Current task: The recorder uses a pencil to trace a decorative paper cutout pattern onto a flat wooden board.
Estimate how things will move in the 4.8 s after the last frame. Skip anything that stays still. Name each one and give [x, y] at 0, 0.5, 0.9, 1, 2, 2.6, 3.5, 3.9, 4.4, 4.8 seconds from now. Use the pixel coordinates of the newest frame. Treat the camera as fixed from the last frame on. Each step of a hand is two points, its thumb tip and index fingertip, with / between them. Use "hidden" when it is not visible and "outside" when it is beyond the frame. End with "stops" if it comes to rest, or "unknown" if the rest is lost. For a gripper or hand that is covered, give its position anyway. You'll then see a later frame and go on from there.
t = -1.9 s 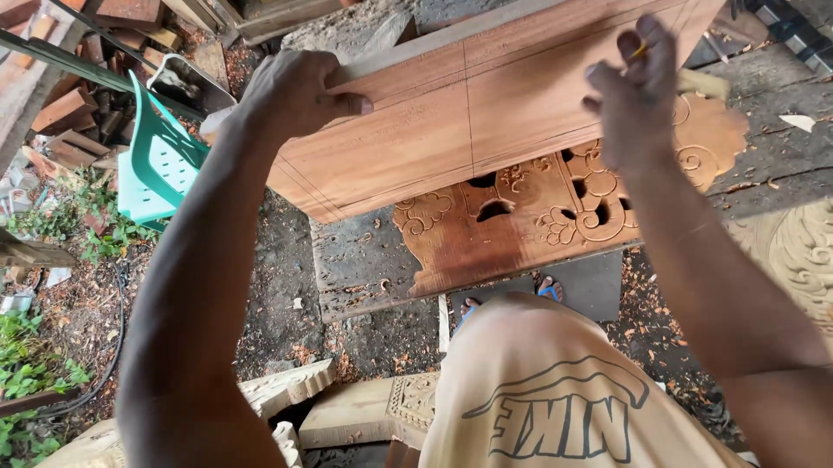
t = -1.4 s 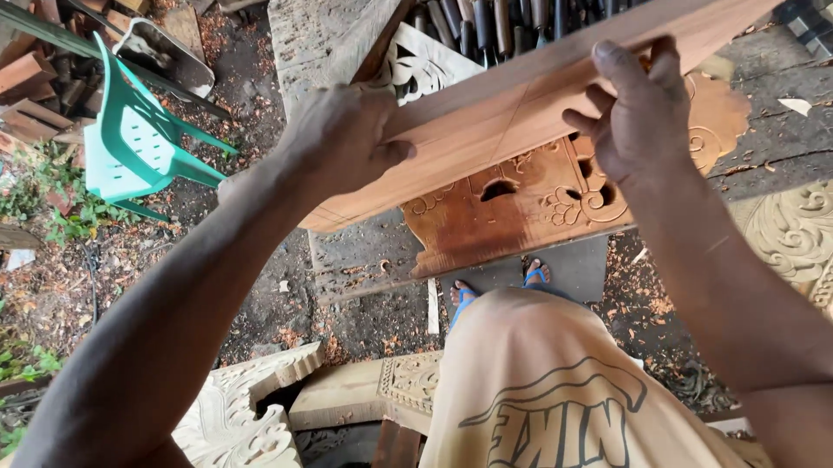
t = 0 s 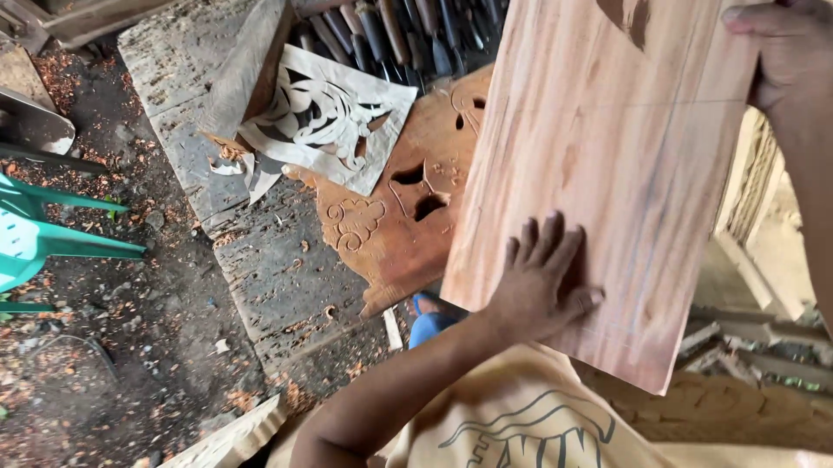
flat reddish wooden board with pencil lines: [605, 162] [569, 64] [495, 193] [495, 214] [501, 202] [491, 192] [494, 201] stops
yellow pencil: hidden hidden [477, 75] [455, 113] [496, 134] [456, 133] [467, 130] [470, 133] [638, 85] [627, 124]
left hand: [597, 296]/[574, 224] [347, 142]/[238, 123] [337, 302]/[345, 289] [342, 320]/[348, 311] [338, 320]/[335, 329] [338, 319]/[337, 321] [339, 321]/[337, 323] [336, 322]/[337, 321] [360, 321]/[370, 325] [346, 315]/[358, 320]
right hand: [735, 26]/[727, 6] outside [504, 126]/[451, 116] [480, 152]/[425, 144] [488, 136]/[476, 138] [448, 138]/[454, 139] [461, 131]/[463, 133] [462, 128]/[467, 133] [638, 87]/[632, 80] [642, 101]/[639, 94]

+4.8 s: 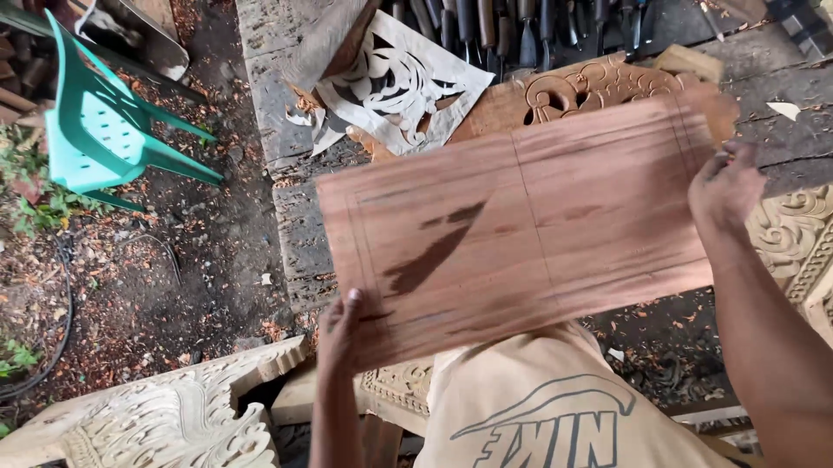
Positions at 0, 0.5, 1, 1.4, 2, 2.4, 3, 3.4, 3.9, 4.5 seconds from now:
flat reddish wooden board with pencil lines: [527, 231] [478, 217] outside outside [731, 204] [693, 174] [707, 178] [707, 169] [709, 168] [716, 167]
yellow pencil: [691, 189] [584, 319] hidden hidden hidden hidden [695, 118] [692, 104] [701, 102] [721, 104]
left hand: [356, 293]/[367, 299] [212, 289]/[257, 230] [696, 36]/outside [630, 226]/[591, 155] [570, 297]/[554, 200] [573, 285]/[536, 193] [563, 285]/[539, 197] [566, 285]/[540, 195] stops
right hand: [728, 160]/[728, 151] [544, 422]/[554, 302] outside outside [807, 285]/[824, 263] [759, 248]/[757, 238] [697, 110]/[690, 102] [682, 95]/[688, 97] [697, 95]/[703, 97] [720, 98]/[720, 97]

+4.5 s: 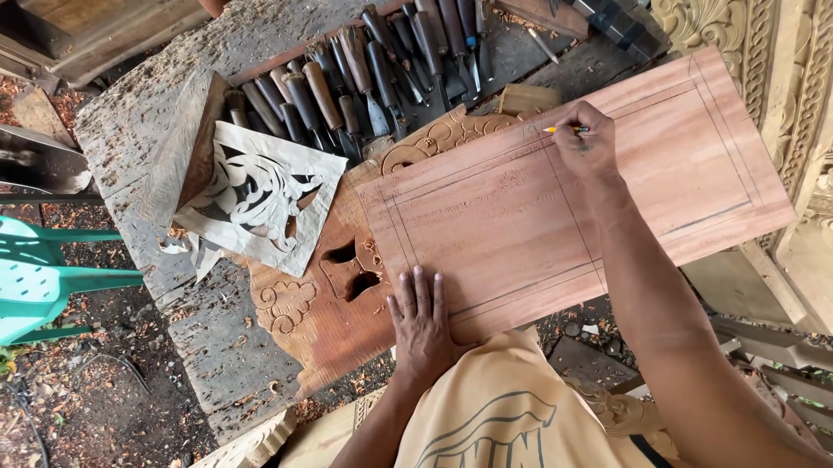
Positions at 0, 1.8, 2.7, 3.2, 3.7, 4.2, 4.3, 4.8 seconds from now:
flat reddish wooden board with pencil lines: [570, 202] hidden [431, 314] [430, 294] stops
yellow pencil: [565, 130] hidden [474, 344] [491, 317] [508, 289] [444, 305] [444, 307] [426, 291]
white paper floral cutout stencil: [263, 195] [263, 195] [263, 195] [263, 195] [286, 190] [300, 181] [294, 180] [271, 164]
left hand: [486, 345]/[433, 274] outside/[348, 379] [310, 441]/[323, 436] [279, 436]/[281, 433] [248, 248]/[215, 251] [237, 227]/[221, 249] [235, 228]/[232, 246] [180, 157]/[197, 156]

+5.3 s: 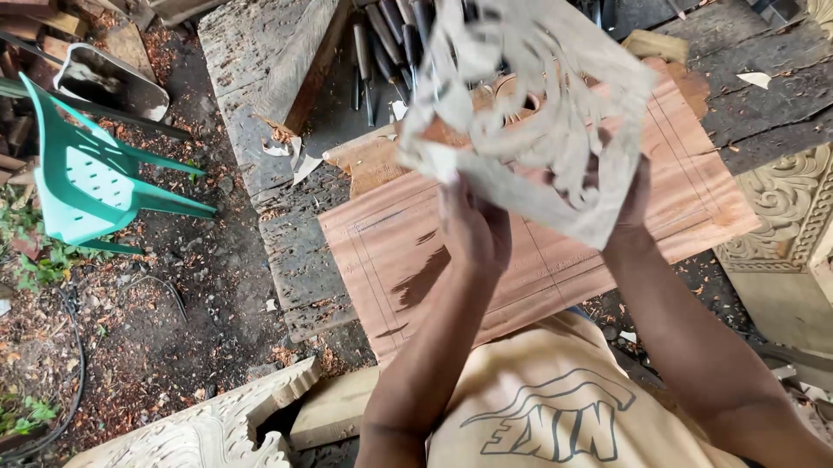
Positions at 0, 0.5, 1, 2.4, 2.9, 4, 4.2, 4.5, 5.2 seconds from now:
flat reddish wooden board with pencil lines: [534, 234] [500, 251] [487, 247] stops
yellow pencil: [596, 169] [658, 133] [602, 130] [630, 167] [628, 161] [623, 166] [630, 168] stops
white paper floral cutout stencil: [527, 110] [570, 206] [561, 218] [556, 203] [549, 201] [548, 205] [558, 193] [555, 203] [554, 206]
left hand: [450, 176]/[465, 156] [552, 296]/[555, 294] [471, 267]/[461, 249] [506, 278]/[461, 222] [505, 283]/[473, 228] [488, 276]/[459, 229] [448, 260]/[435, 235] [526, 299]/[490, 244] [524, 295]/[487, 238]
right hand: [614, 145]/[587, 140] [633, 143]/[640, 119] [595, 155]/[593, 128] [615, 207]/[620, 171] [612, 203]/[620, 163] [614, 201]/[615, 161] [620, 202]/[621, 162] [618, 206]/[622, 165] [619, 210]/[619, 169]

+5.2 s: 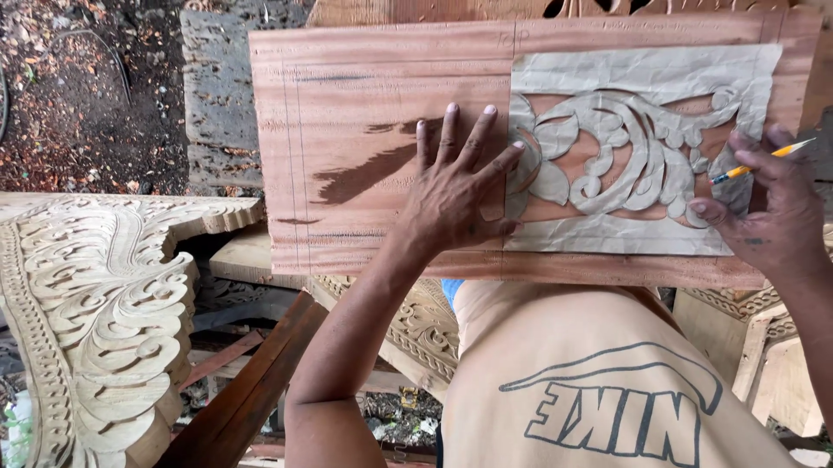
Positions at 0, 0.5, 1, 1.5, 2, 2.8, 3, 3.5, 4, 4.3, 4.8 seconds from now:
yellow pencil: [761, 160] [766, 162] [762, 166] [755, 166] [762, 160] [773, 172] [804, 187] [777, 206] [820, 142] [796, 107] [786, 104]
white paper floral cutout stencil: [635, 151] [636, 153] [633, 159] [636, 155] [640, 150] [635, 164] [624, 167] [623, 167] [633, 166] [626, 163] [629, 148]
left hand: [518, 234]/[523, 145] [519, 231]/[521, 143] [518, 234]/[520, 145] [517, 195]/[527, 115] [514, 217]/[528, 119] [522, 206]/[535, 122] [516, 207]/[532, 128] [518, 201]/[526, 127] [512, 195]/[525, 118] [507, 189]/[521, 114] [511, 178]/[527, 102]
right hand: [694, 206]/[746, 155] [696, 207]/[742, 159] [693, 212]/[739, 163] [691, 210]/[745, 162] [695, 206]/[746, 155] [709, 212]/[762, 166] [737, 225]/[783, 182] [710, 253]/[752, 199] [741, 194]/[790, 140] [726, 161]/[771, 104] [720, 150]/[763, 96]

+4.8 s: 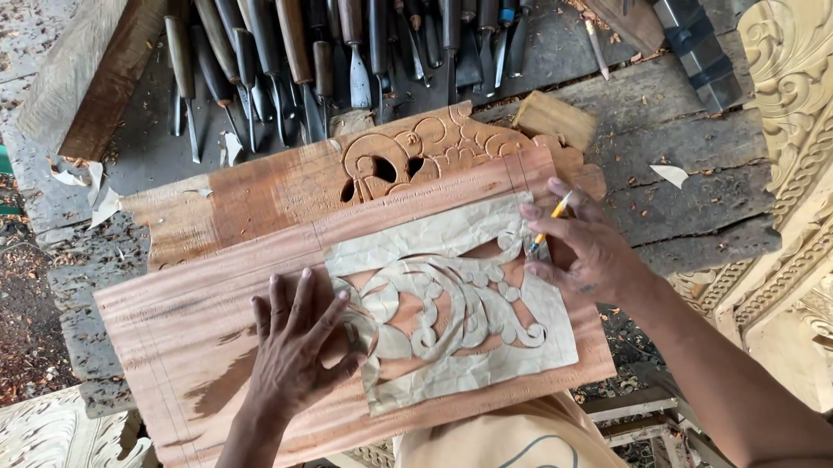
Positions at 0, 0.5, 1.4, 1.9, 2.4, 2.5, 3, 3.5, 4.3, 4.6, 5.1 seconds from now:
yellow pencil: [551, 221] [544, 212] [527, 243] [545, 246] [557, 228] [572, 241] [371, 335] [373, 337] [393, 339] [503, 345] [400, 357]
white paper floral cutout stencil: [449, 302] [445, 297] [440, 332] [454, 335] [456, 325] [449, 325] [443, 324] [444, 325] [444, 327] [453, 330] [453, 322]
left hand: [367, 363]/[346, 293] [365, 362]/[345, 293] [425, 404]/[415, 376] [355, 368]/[354, 350] [365, 389]/[351, 335] [363, 389]/[349, 329] [360, 372]/[336, 303] [365, 375]/[337, 304] [370, 393]/[340, 306] [374, 394]/[351, 307] [368, 387]/[339, 303]
right hand: [524, 271]/[526, 225] [520, 267]/[522, 216] [513, 296]/[508, 249] [532, 296]/[530, 248] [542, 268]/[546, 232] [545, 257]/[556, 237] [361, 344]/[366, 327] [362, 343]/[363, 332] [382, 344]/[382, 344] [486, 346]/[478, 338] [395, 357]/[386, 347]

